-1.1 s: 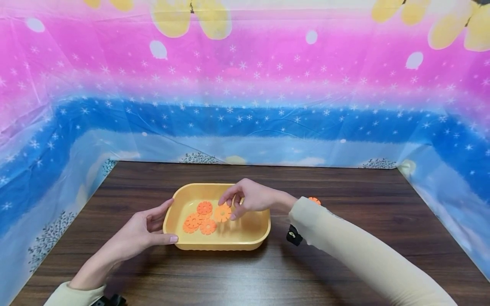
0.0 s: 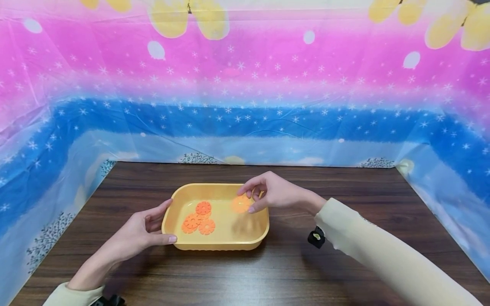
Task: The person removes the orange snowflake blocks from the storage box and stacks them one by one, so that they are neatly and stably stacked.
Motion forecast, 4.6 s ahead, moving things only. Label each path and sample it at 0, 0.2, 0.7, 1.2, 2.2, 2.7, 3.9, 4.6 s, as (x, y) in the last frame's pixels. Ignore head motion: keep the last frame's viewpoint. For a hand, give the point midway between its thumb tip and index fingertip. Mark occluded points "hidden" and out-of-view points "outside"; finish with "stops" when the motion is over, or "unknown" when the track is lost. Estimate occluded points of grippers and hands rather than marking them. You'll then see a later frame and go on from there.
orange snowflake block: (241, 205) (249, 202) (275, 199) (299, 201) (314, 201) stops
right hand: (239, 201) (247, 199) (272, 197) (295, 198) (310, 197) stops

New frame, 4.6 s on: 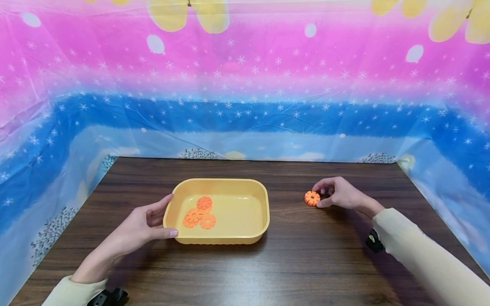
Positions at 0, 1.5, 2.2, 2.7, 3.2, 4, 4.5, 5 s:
right hand: (307, 195) (309, 191) (285, 187) (263, 176) (222, 172) (189, 197) (188, 207) (191, 212)

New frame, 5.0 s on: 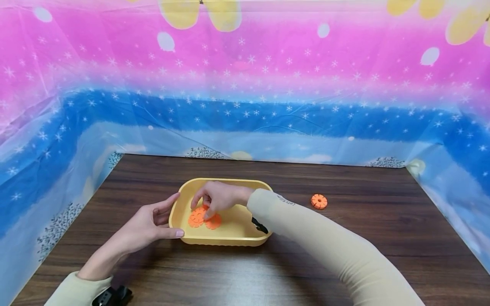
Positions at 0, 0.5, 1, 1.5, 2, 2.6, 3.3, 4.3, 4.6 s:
orange snowflake block: (201, 215) (201, 215) (201, 215) (200, 217) (198, 221) (198, 222) (199, 217) (197, 204) (198, 200)
right hand: (197, 211) (197, 211) (198, 213) (200, 213) (198, 217) (200, 216) (199, 214) (196, 201) (197, 198)

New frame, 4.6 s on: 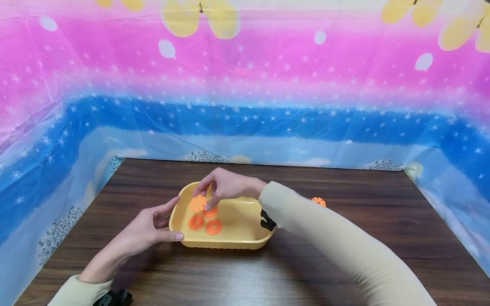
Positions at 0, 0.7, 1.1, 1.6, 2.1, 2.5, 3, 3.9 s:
orange snowflake block: (198, 203) (212, 201) (224, 200) (244, 196) (267, 194) (283, 192) (303, 194) (320, 201)
right hand: (198, 201) (211, 199) (222, 198) (242, 194) (263, 192) (279, 190) (298, 192) (315, 198)

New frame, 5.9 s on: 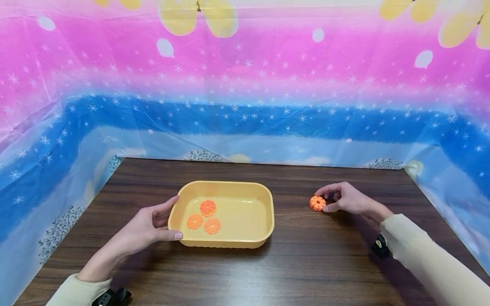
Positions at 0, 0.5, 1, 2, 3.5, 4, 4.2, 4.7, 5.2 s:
right hand: (312, 199) (311, 199) (313, 198) (303, 194) (253, 179) (224, 191) (217, 201) (212, 217) (211, 221)

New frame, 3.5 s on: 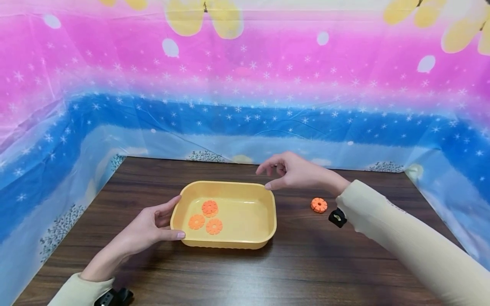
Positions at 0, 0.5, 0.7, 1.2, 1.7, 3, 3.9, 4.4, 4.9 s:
orange snowflake block: (214, 226) (214, 226) (214, 226) (214, 226) (214, 226) (224, 222) (226, 222) (225, 219) (226, 215)
right hand: (256, 180) (227, 191) (220, 202) (214, 217) (213, 221) (222, 220) (223, 220) (223, 217) (223, 213)

